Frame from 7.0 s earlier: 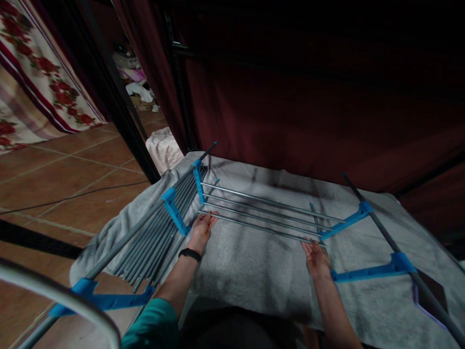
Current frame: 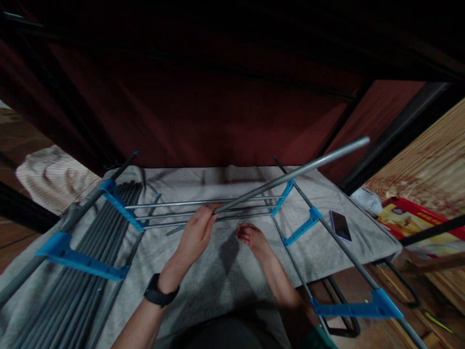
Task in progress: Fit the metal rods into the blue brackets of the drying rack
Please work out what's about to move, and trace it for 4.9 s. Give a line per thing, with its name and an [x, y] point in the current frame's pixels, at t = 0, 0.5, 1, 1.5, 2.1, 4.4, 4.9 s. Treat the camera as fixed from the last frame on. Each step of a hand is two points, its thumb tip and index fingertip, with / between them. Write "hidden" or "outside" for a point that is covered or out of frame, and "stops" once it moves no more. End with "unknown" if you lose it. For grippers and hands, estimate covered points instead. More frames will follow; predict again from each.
gray metal rod: [231, 205] [217, 227] [212, 233] [219, 233] [220, 233] [218, 230] [213, 235]
left hand: [214, 216]/[221, 207] [206, 233]/[213, 226] [198, 239]/[209, 234] [187, 240]/[195, 236] [162, 244]/[170, 239] unknown
right hand: [241, 229]/[241, 227] [254, 225]/[257, 223] [260, 222]/[263, 222] [266, 224]/[268, 225] [268, 225]/[268, 224] [266, 217]/[268, 220] [270, 217]/[268, 221]

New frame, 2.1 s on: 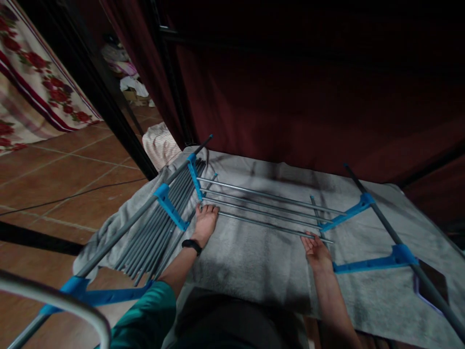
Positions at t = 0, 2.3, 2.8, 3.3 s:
right hand: [313, 237]/[314, 236] [314, 227]/[315, 231] [319, 229]/[315, 232] [319, 231]/[316, 233]

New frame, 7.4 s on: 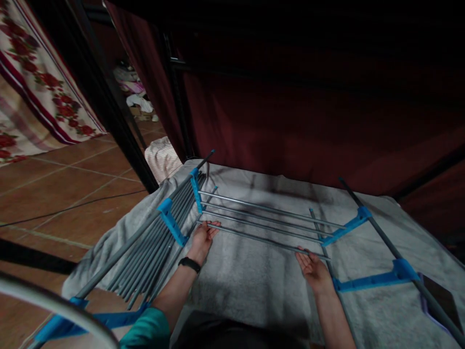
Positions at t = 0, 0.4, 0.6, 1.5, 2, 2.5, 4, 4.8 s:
right hand: [307, 256]/[310, 253] [313, 251]/[313, 250] [314, 249]/[314, 249] [311, 243]/[315, 246] [310, 240]/[313, 246] [310, 245]/[311, 247] [307, 245]/[312, 248] [307, 242]/[313, 248]

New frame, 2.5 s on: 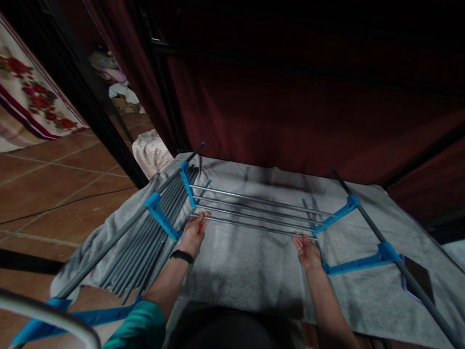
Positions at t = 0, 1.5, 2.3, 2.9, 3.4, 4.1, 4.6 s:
gray metal rod: [251, 226] [250, 225] [249, 224] [244, 220] [250, 186] [256, 219] [246, 223]
left hand: [204, 215]/[202, 214] [207, 214]/[203, 214] [206, 219]/[206, 215] [237, 214]/[234, 214] [265, 207]/[267, 205] [248, 222]/[252, 217] [235, 224]/[243, 223]
right hand: [301, 234]/[303, 236] [299, 234]/[303, 237] [299, 231]/[305, 237] [301, 238]/[305, 238] [264, 233]/[264, 231] [289, 236]/[291, 234] [299, 229]/[302, 232]

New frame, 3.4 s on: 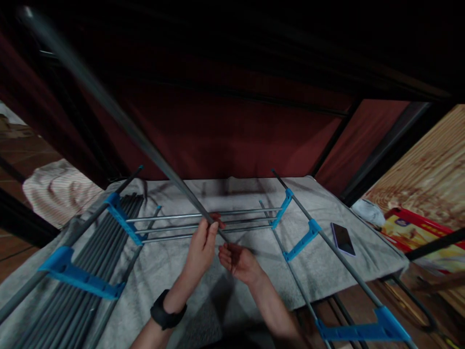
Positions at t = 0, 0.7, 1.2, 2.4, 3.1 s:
gray metal rod: [198, 206] [217, 235] [209, 243] stops
left hand: [216, 222]/[219, 219] [210, 241]/[214, 235] [197, 248]/[207, 244] [154, 254]/[150, 250] [150, 254]/[144, 257]
right hand: [228, 247]/[227, 245] [251, 241]/[253, 238] [260, 231]/[263, 233] stops

